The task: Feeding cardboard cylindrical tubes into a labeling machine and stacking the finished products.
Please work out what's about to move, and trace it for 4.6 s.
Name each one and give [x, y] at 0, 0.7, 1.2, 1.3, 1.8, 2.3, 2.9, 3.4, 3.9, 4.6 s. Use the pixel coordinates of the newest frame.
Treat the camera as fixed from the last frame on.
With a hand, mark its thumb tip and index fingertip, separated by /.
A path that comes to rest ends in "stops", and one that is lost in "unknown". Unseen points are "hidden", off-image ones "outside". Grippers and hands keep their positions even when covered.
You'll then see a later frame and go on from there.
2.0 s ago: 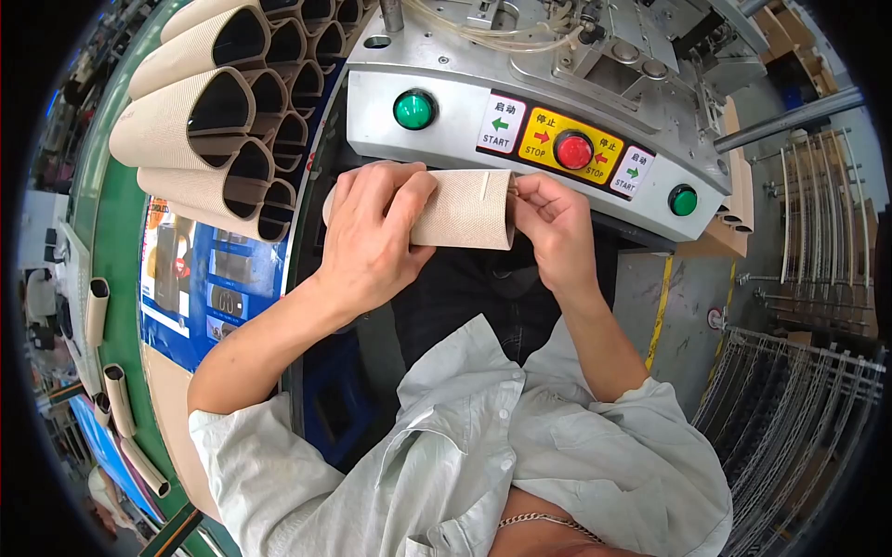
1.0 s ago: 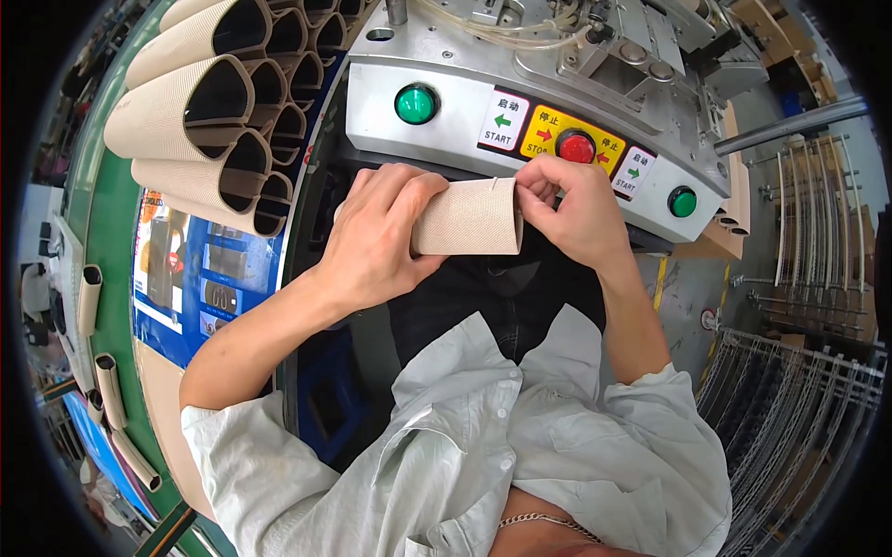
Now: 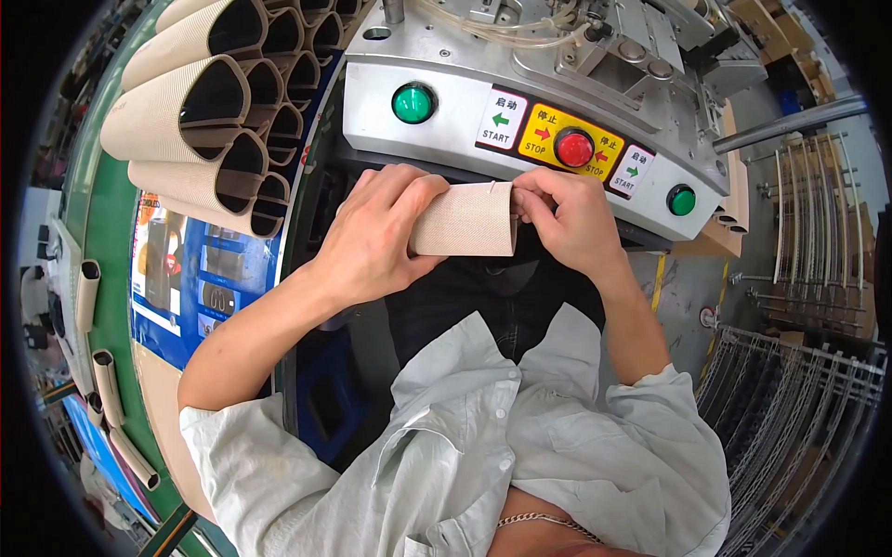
beige textured tube: [433, 219] [294, 285] [217, 267] [213, 260] stops
beige textured tube: [86, 295] [86, 295] [86, 295] [86, 295] [86, 295] [74, 289] [243, 193] [486, 225] [471, 217] [683, 259]
left hand: [427, 247]/[442, 191] [291, 336]/[285, 225] [224, 292]/[217, 230] [225, 286]/[217, 224] [128, 245]/[102, 244] [94, 257]/[76, 287] [144, 346]/[55, 275] [474, 319]/[451, 187] [474, 306]/[438, 238] outside
right hand: [524, 202]/[517, 195] [485, 228]/[470, 238] [481, 231]/[469, 243] [480, 229]/[469, 242] [489, 235]/[482, 240] [493, 256]/[487, 251] [461, 368]/[496, 325] [481, 307]/[481, 227] [467, 281]/[487, 201] [652, 294]/[621, 225]

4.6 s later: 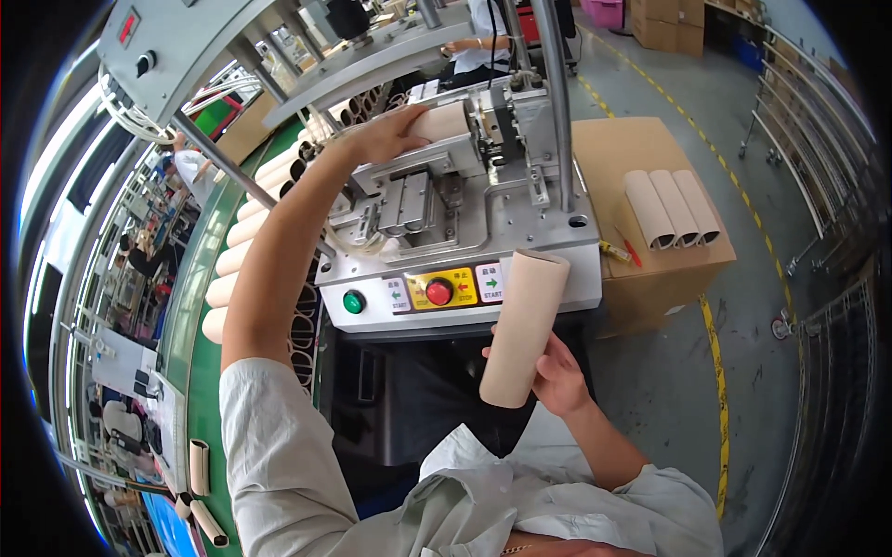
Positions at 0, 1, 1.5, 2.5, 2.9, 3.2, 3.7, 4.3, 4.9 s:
beige textured tube: [524, 329] [397, 130] [407, 130] [410, 139] stops
beige textured tube: [429, 125] [432, 408] [435, 407] [393, 348] [387, 349] [386, 354] [393, 354] [396, 357] [324, 329]
left hand: [423, 142]/[426, 113] [427, 424]/[432, 391] [429, 426]/[433, 394] [398, 370]/[381, 332] [393, 369]/[378, 333] [394, 371]/[376, 335] [396, 375]/[376, 336] [400, 379]/[382, 335] [285, 319]/[330, 303]
right hand: [536, 366]/[513, 323] [443, 114]/[419, 87] [457, 120]/[429, 101] [483, 112]/[478, 92] [544, 252]/[531, 223] [438, 337]/[433, 323] [431, 340]/[425, 331] [429, 324]/[424, 320] [471, 353]/[463, 366]

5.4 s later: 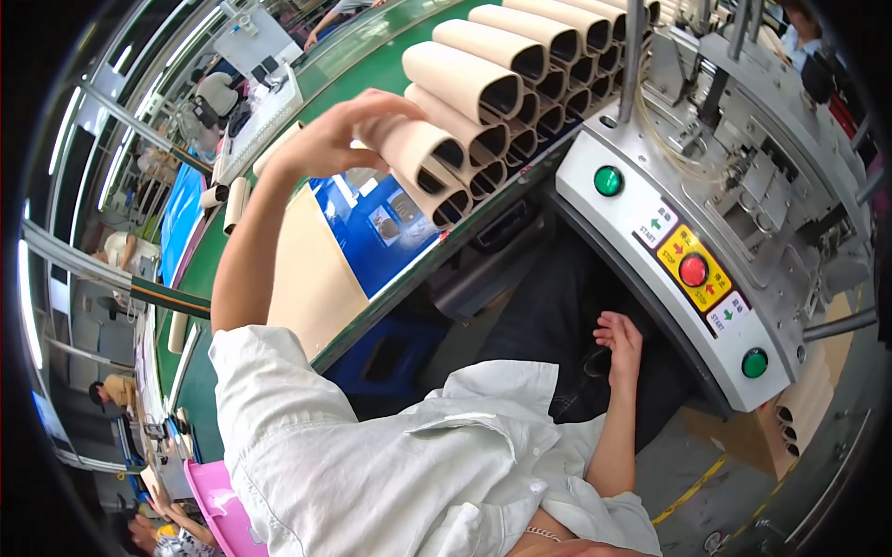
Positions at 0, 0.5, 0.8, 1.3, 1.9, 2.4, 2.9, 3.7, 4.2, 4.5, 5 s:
beige textured tube: [789, 139] [789, 139] [789, 139] [789, 139] [789, 139] [789, 139] [789, 139] [787, 136] [659, 322] [546, 340] [540, 345]
beige textured tube: [276, 148] [276, 148] [286, 146] [303, 78] [608, 285] [607, 279] [607, 303] [712, 419] [786, 370] [817, 152] [778, 117]
left hand: [384, 165]/[415, 118] [394, 126]/[390, 68] [291, 157]/[282, 137] [335, 86]/[301, 61] [567, 312]/[598, 261] [572, 310]/[575, 262] [588, 337]/[582, 287] [773, 147]/[786, 125] [624, 323]/[695, 296] [530, 360]/[571, 330] [525, 364]/[559, 339]
right hand: [614, 318]/[602, 314] [615, 330]/[607, 328] [611, 328]/[605, 325] [587, 308]/[577, 290] [589, 338]/[603, 286] [587, 318]/[629, 277] [595, 340]/[636, 281] [682, 440]/[710, 392] [740, 400]/[786, 361] [816, 205]/[842, 156] [797, 156]/[793, 113]

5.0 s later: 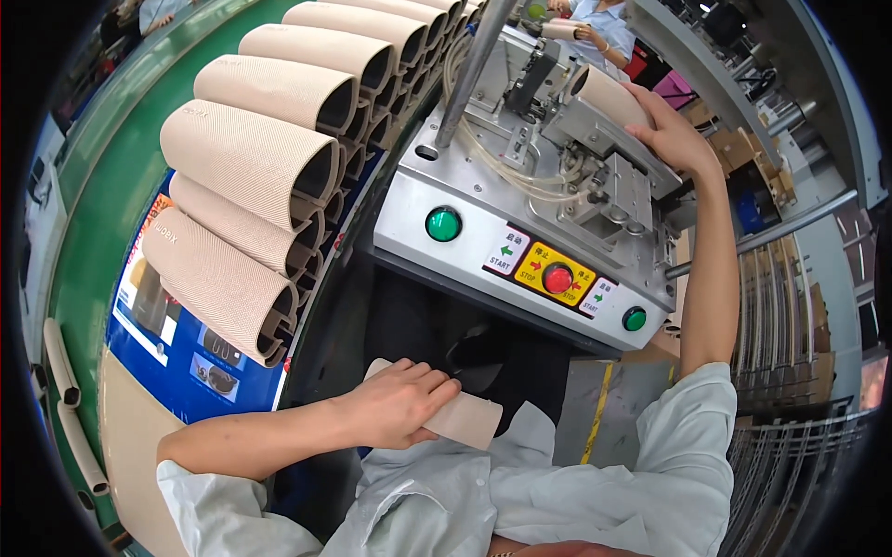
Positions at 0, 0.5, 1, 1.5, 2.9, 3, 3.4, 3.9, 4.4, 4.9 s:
beige textured tube: [436, 407] [440, 408] [442, 400] [438, 322] [452, 319] [456, 320] [454, 318] [452, 290] [554, 420] [219, 240]
beige textured tube: [613, 100] [609, 98] [606, 98] [642, 133] stops
left hand: [430, 427]/[449, 391] [431, 430]/[450, 390] [430, 427]/[451, 385] [420, 348]/[431, 299] [428, 339]/[447, 292] [430, 340]/[448, 291] [433, 344]/[449, 292] [413, 249]/[441, 245] [434, 450]/[395, 277] [196, 240]/[231, 174]
right hand: [628, 128]/[621, 87] [631, 123]/[622, 87] [627, 124]/[619, 92] [692, 145]/[690, 122] [501, 313]/[494, 296] [501, 312]/[497, 295] [513, 297]/[503, 291] [468, 356]/[442, 373] [478, 358]/[469, 354] [496, 350]/[480, 352]

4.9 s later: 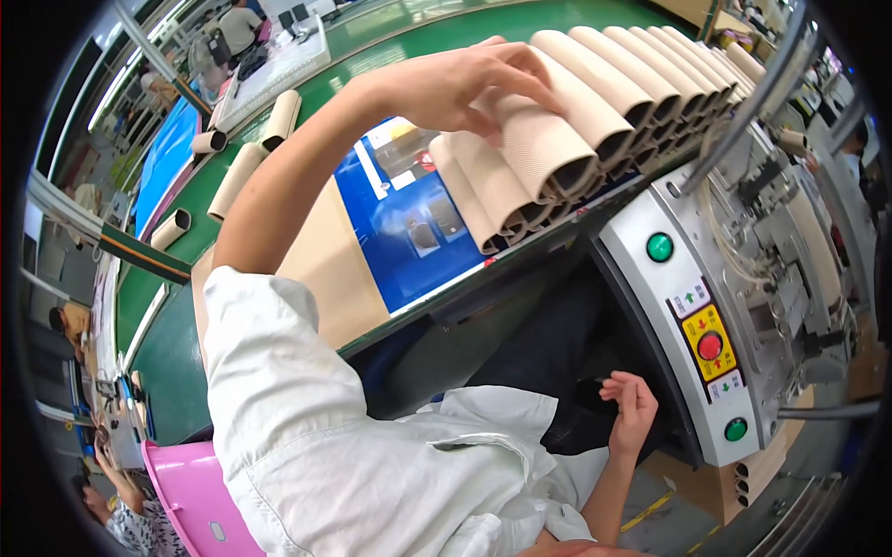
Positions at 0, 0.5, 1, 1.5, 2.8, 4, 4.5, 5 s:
beige textured tube: [815, 251] [815, 251] [815, 251] [815, 251] [810, 243] [562, 378] [566, 376] [574, 375]
beige textured tube: [280, 120] [287, 114] [621, 109] [625, 361] [685, 437] [811, 230] [810, 232] [807, 223]
left hand: [490, 135]/[549, 111] [297, 120]/[273, 124] [484, 74]/[513, 11] [606, 368]/[650, 315] [798, 245]/[821, 232] [530, 387]/[570, 378] [534, 388]/[573, 376] [543, 387]/[585, 374]
right hand: [626, 382]/[613, 377] [632, 381]/[618, 374] [650, 373]/[632, 349] [606, 403]/[619, 358] [681, 459]/[686, 415] [816, 267]/[824, 226] [818, 269]/[821, 233] [815, 263]/[819, 227]

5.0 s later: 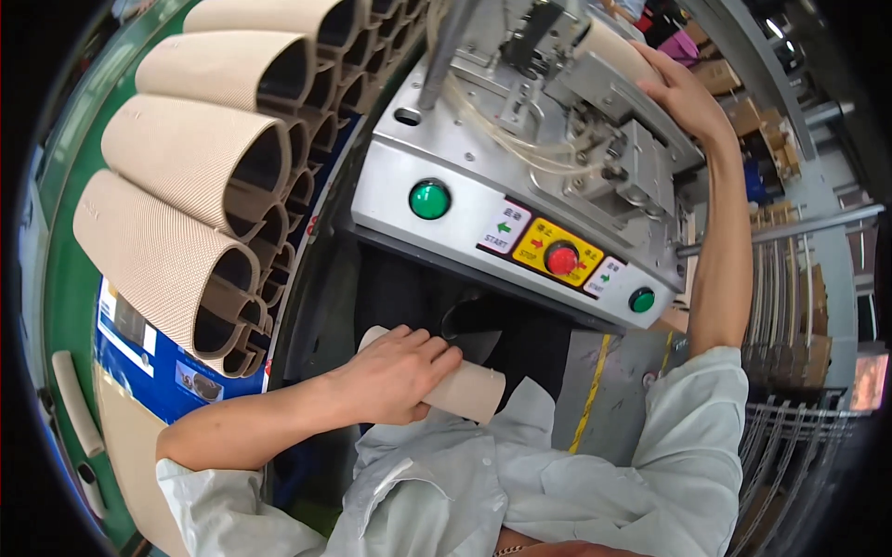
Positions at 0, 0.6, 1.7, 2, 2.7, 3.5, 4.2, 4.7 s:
beige textured tube: [438, 379] [426, 300] [433, 300] [437, 306] [426, 279] [195, 355] [190, 366] [190, 366]
beige textured tube: [616, 56] [650, 86] stops
beige textured tube: [77, 404] [77, 404] [77, 404] [77, 404] [77, 404] [77, 404] hidden [480, 330]
left hand: [421, 397]/[448, 361] [397, 320]/[409, 274] [410, 324]/[419, 266] [414, 331]/[429, 272] [411, 281]/[442, 233] [203, 377]/[211, 331] unknown
right hand: [642, 92]/[630, 51] [676, 271]/[704, 249] [485, 277]/[476, 266] [487, 275]/[484, 266] [431, 349]/[416, 351] [502, 334]/[491, 336] [485, 353]/[471, 347] [455, 406]/[465, 320]

